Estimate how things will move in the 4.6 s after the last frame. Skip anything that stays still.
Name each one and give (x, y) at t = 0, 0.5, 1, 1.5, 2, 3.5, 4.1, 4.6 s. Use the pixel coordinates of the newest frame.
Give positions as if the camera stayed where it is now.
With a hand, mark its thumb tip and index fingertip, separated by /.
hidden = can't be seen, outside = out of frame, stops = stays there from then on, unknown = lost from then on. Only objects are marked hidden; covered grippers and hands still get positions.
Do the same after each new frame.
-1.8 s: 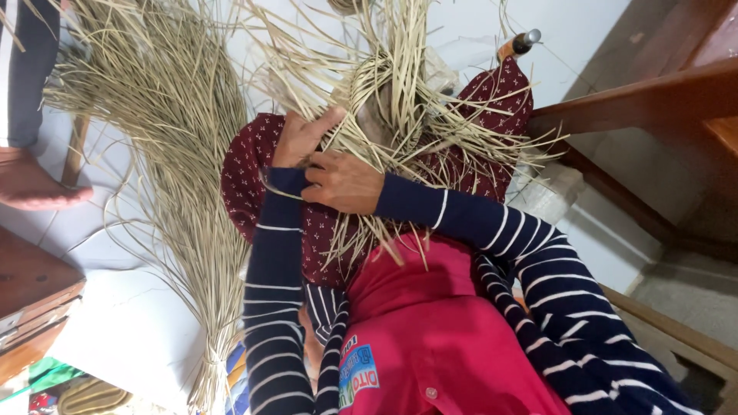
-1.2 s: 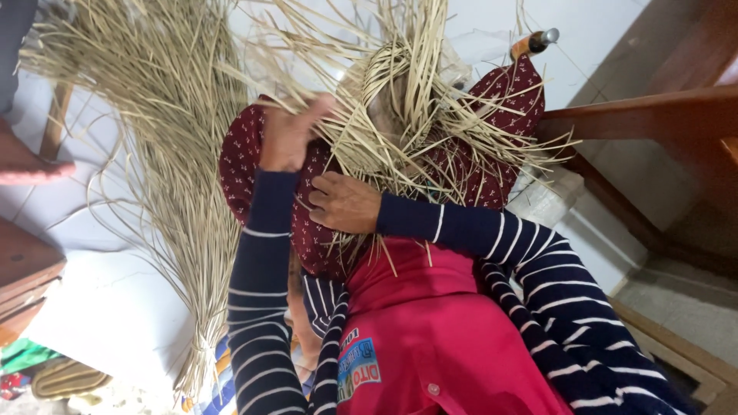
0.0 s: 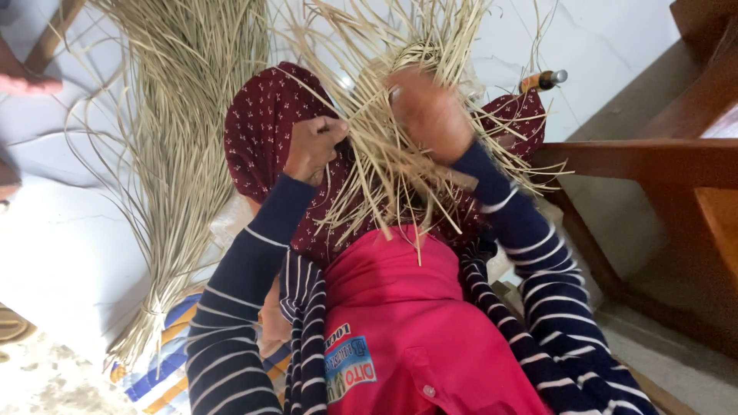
partly woven straw basket with loose strands: (401, 110) (389, 121) (386, 120) (393, 117) stops
left hand: (346, 127)/(346, 127) (324, 130)/(334, 125) (346, 129)/(346, 121) (352, 128)/(354, 131) (347, 127)/(347, 133) (355, 129)/(355, 129) (356, 125)/(352, 133) (310, 158)/(349, 134)
right hand: (414, 122)/(401, 117) (390, 99)/(381, 85) (345, 115)/(350, 111) (369, 135)/(358, 131) (334, 98)/(361, 84) (362, 128)/(361, 119) (343, 105)/(352, 90) (359, 120)/(361, 116)

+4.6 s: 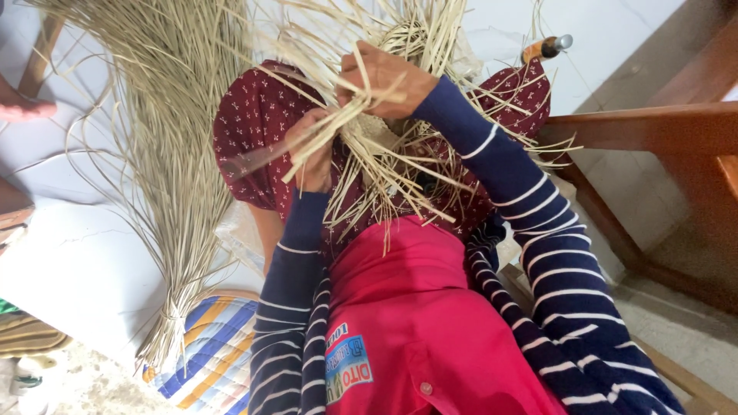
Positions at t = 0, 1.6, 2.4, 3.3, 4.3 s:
left hand: (302, 151)/(340, 123) (345, 108)/(344, 123) (347, 107)/(344, 106) (352, 100)/(350, 85) (353, 95)/(337, 103)
right hand: (348, 108)/(349, 103) (345, 99)/(334, 79) (355, 106)/(343, 110) (328, 90)/(350, 76) (347, 76)/(347, 70)

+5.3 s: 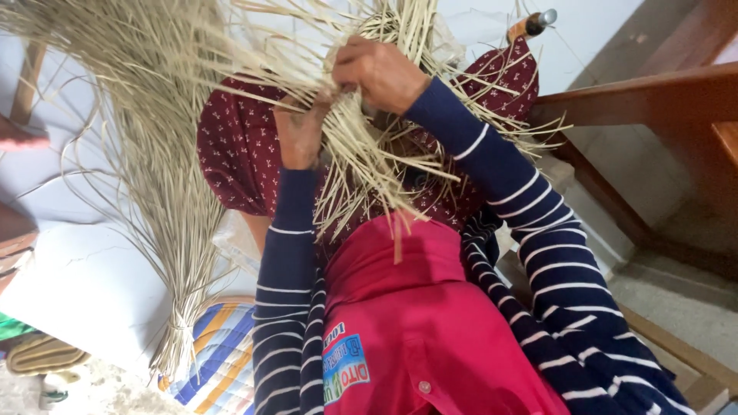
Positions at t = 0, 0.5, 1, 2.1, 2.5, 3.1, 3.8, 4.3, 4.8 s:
left hand: (331, 97)/(330, 88) (335, 87)/(335, 78) (299, 104)/(294, 98) (346, 78)/(326, 58) (338, 83)/(293, 92) (342, 80)/(320, 89) (345, 76)/(328, 107) (348, 74)/(345, 88) (336, 74)/(329, 72)
right hand: (338, 81)/(335, 87) (324, 68)/(334, 62) (352, 76)/(354, 76) (334, 82)/(343, 66) (348, 72)/(349, 73) (341, 92)/(344, 90) (366, 60)/(348, 64) (338, 61)/(352, 59) (358, 114)/(342, 122)

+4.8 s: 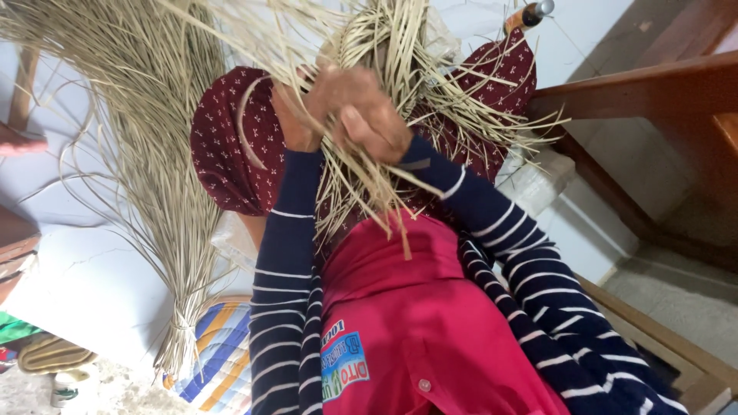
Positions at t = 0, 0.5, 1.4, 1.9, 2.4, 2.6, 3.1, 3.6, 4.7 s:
partly woven straw basket with loose strands: (364, 74) (363, 74) (362, 72) (360, 74) (363, 74) (359, 74) (361, 73) (350, 78) (350, 91)
left hand: (325, 70)/(318, 68) (326, 65)/(296, 72) (335, 71)/(291, 80) (339, 67)/(311, 81) (336, 69)/(324, 98) (319, 69)/(317, 73) (332, 70)/(288, 65) (265, 78)/(263, 74) (300, 110)/(301, 119)
right hand: (346, 111)/(330, 120) (371, 123)/(367, 131) (350, 67)/(341, 61) outside (339, 60)/(338, 59) (342, 72)/(340, 72) (277, 153)/(284, 155) (270, 170)/(281, 175) (323, 67)/(327, 69)

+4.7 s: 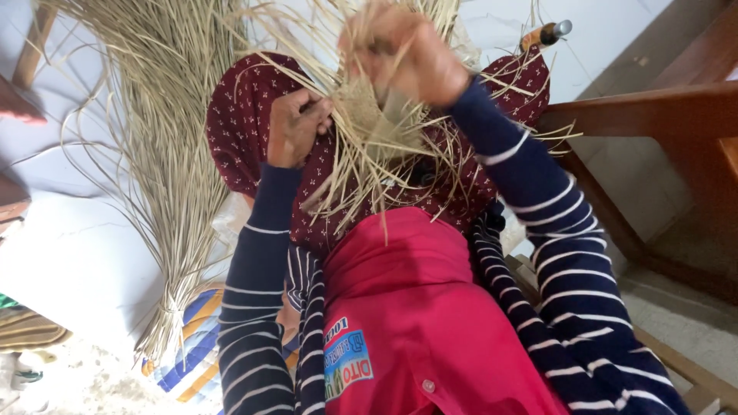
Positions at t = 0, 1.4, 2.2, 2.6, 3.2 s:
left hand: (328, 103)/(327, 111) (331, 106)/(323, 97) (331, 101)/(323, 117) (333, 98)/(332, 102) (339, 95)/(341, 93)
right hand: (364, 60)/(370, 61) (310, 81)/(311, 84) (309, 87)/(319, 67) (332, 91)/(340, 94) (332, 92)/(349, 93)

